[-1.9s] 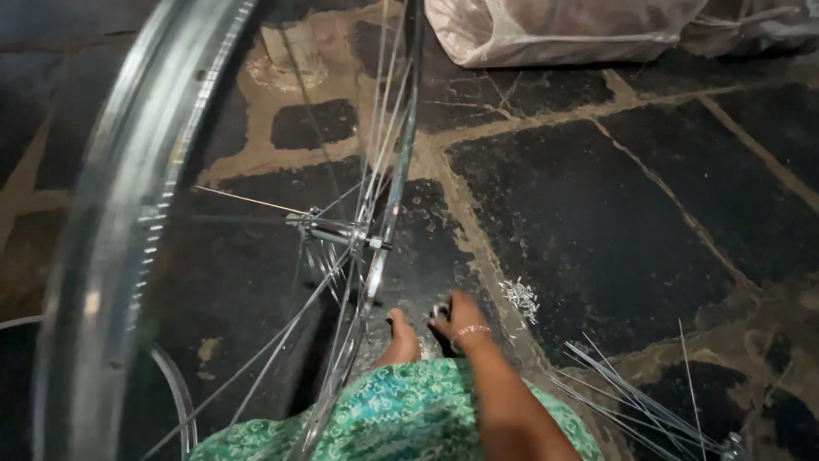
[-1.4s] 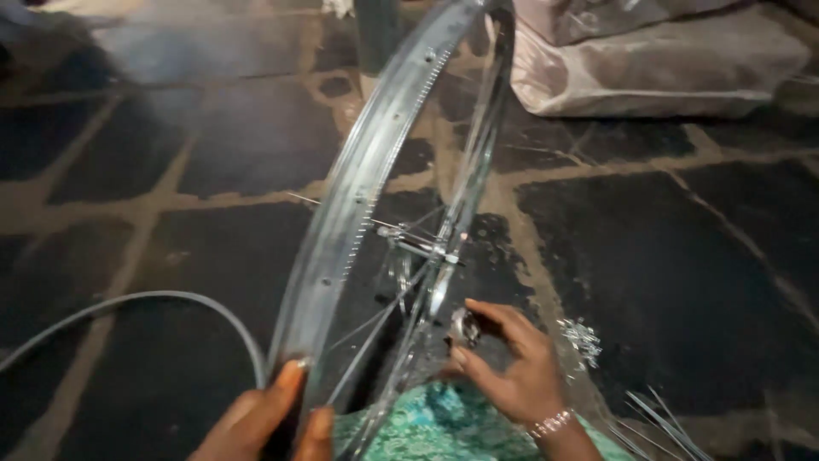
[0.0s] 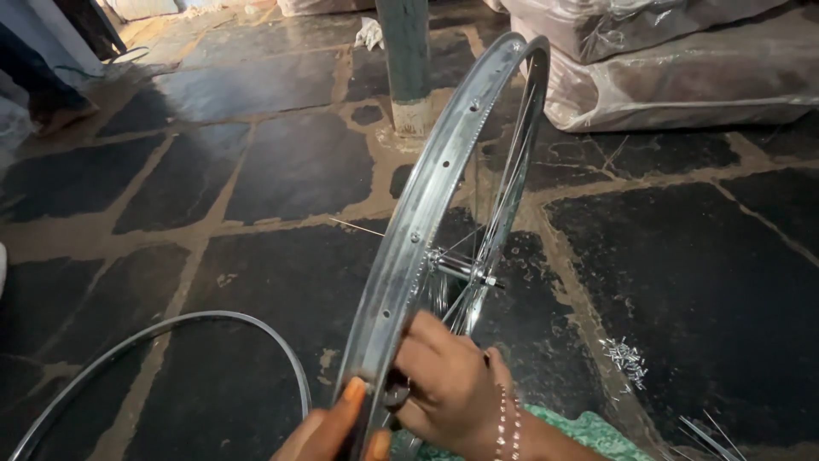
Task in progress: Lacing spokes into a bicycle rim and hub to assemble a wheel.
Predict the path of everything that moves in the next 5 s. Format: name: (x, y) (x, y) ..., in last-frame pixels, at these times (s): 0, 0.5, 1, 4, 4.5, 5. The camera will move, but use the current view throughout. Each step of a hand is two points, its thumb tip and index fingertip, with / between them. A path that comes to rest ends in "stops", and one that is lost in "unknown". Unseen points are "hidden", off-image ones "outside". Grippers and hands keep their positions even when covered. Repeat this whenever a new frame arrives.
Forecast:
silver bicycle wheel rim with hub and spokes: (442, 250) (427, 249) (437, 253) hidden (419, 237) (467, 247)
round metal spoke wrench: (397, 389) hidden hidden (559, 355) (559, 355) hidden
right hand: (375, 390)/(358, 361) (392, 402)/(384, 369) (368, 410)/(356, 379) (451, 308)/(461, 274) (458, 296)/(456, 284) (466, 286)/(469, 272)

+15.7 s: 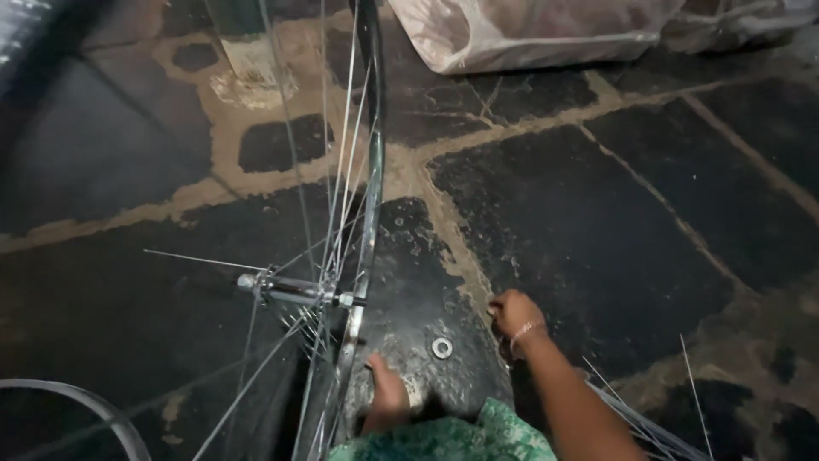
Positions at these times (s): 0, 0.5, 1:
silver bicycle wheel rim with hub and spokes: (218, 256) (367, 236) (385, 256)
left hand: (388, 380)/(400, 387) (344, 430)/(348, 414) outside/(343, 447)
right hand: (497, 308)/(492, 302) (515, 316)/(511, 313) (529, 279)/(535, 281)

